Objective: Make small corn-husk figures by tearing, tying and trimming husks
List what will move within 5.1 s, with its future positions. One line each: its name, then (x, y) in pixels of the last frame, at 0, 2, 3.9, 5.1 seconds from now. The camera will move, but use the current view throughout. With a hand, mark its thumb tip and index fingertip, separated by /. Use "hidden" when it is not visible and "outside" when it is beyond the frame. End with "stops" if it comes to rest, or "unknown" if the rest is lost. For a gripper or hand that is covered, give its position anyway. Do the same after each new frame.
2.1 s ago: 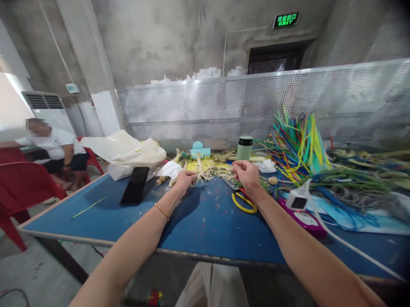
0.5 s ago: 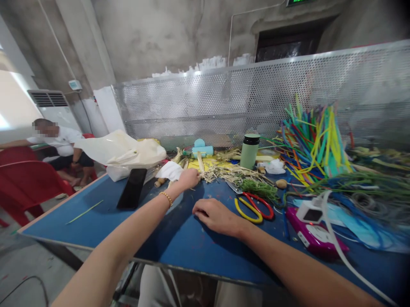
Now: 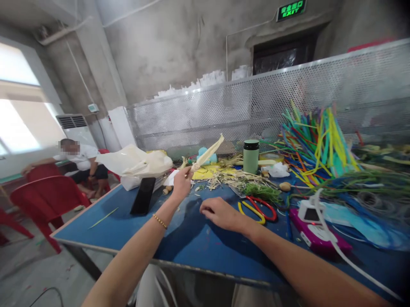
long pale corn husk: (208, 154) (219, 170) (212, 169) (207, 172)
left hand: (192, 174)/(194, 169) (209, 164)/(206, 168) (243, 163)/(245, 165) (191, 145)/(193, 146)
right hand: (205, 210)/(202, 214) (222, 181)/(224, 184) (212, 186)/(215, 189) (214, 190)/(216, 192)

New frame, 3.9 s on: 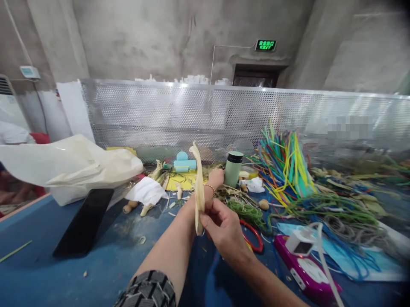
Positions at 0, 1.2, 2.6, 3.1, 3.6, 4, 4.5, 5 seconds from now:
long pale corn husk: (199, 188) (190, 188) (218, 156) (205, 162) (231, 158) (216, 165) (220, 162) (267, 146)
wide green-tipped corn husk: hidden hidden hidden hidden (202, 180) (200, 184) (203, 176) (250, 152)
tangled clump of husk shreds: hidden hidden (203, 184) (202, 195) (172, 191) (158, 205) (150, 206) (142, 200)
narrow yellowish corn husk: hidden (158, 134) (121, 169) hidden hidden hidden hidden hidden
left hand: (224, 174)/(225, 177) (171, 147)/(173, 149) (147, 167)/(145, 165) unknown
right hand: (198, 213)/(201, 217) (197, 214)/(199, 217) (217, 170)/(218, 171) (206, 181)/(206, 180) (224, 174)/(227, 172) (214, 187)/(214, 185) (224, 180)/(222, 181) (244, 165)/(242, 166)

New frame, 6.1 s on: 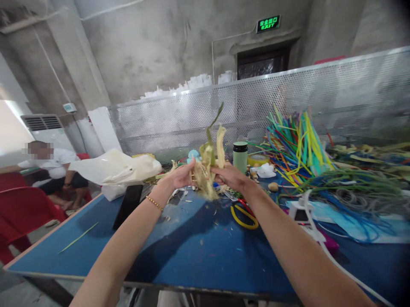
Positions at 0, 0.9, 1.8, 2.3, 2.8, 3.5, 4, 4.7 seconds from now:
long pale corn husk: (220, 147) (254, 136) (246, 136) (232, 145) (239, 133) (264, 128) (260, 128) (258, 129)
wide green-tipped corn husk: (208, 150) (235, 141) (228, 144) (218, 154) (225, 150) (242, 145) stops
tangled clump of husk shreds: (204, 181) (231, 178) (225, 180) (219, 186) (207, 180) (214, 149) (218, 155) hidden
olive-yellow corn husk: hidden hidden (166, 172) (157, 188) stops
right hand: (208, 171)/(212, 175) (232, 157)/(237, 158) (227, 160)/(233, 161) (218, 169)/(223, 169) (230, 157)/(232, 162) (243, 152)/(243, 155) stops

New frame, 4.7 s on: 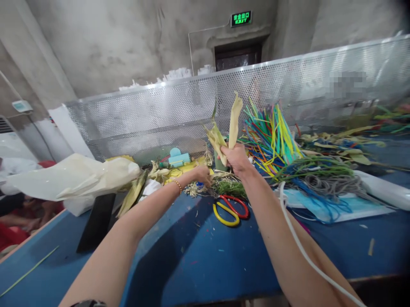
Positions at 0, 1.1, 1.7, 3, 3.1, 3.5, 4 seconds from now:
long pale corn husk: (234, 121) (234, 120) (230, 120) (225, 125) (225, 125) (223, 126) (222, 127)
left hand: (210, 185)/(207, 181) (208, 149)/(207, 153) (202, 175)/(198, 177) (186, 178)/(193, 175) (189, 182)/(195, 172) (185, 183)/(186, 181) (185, 178)/(191, 173)

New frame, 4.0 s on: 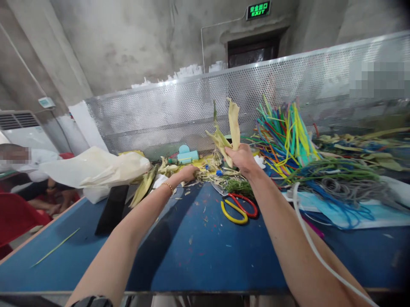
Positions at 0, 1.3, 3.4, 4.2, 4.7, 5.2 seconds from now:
long pale corn husk: (234, 125) (227, 128) (228, 125) (175, 175) (191, 169) (192, 166)
wide green-tipped corn husk: (220, 141) (215, 143) (217, 141) (181, 192) (187, 187) (183, 178)
left hand: (193, 175)/(199, 170) (201, 164)/(199, 168) (210, 152)/(209, 153) (185, 185)/(180, 188) (185, 189)/(184, 192) unknown
right hand: (224, 148)/(222, 151) (219, 150)/(219, 152) (222, 148)/(220, 150) (184, 194)/(183, 194) (185, 190)/(189, 195) (186, 189)/(189, 196)

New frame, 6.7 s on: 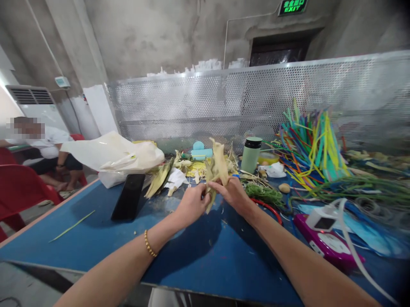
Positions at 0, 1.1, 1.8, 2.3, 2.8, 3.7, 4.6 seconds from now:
long pale corn husk: (221, 163) (214, 162) (234, 154) (214, 166) (216, 164) (218, 161) hidden
wide green-tipped corn husk: (211, 177) (183, 167) (213, 173) (207, 174) (196, 175) (208, 170) (191, 163)
thin torn husk strip: hidden (200, 200) (209, 213) stops
thin torn husk strip: hidden (224, 202) (221, 217) stops
left hand: (211, 195)/(208, 199) (192, 173)/(189, 173) (210, 182)/(207, 190) (201, 183)/(195, 192) (199, 175)/(197, 183) (199, 184)/(195, 189) (202, 190)/(203, 192)
right hand: (209, 181)/(216, 189) (208, 182)/(217, 191) (210, 182)/(220, 188) (203, 194)/(209, 201) unknown

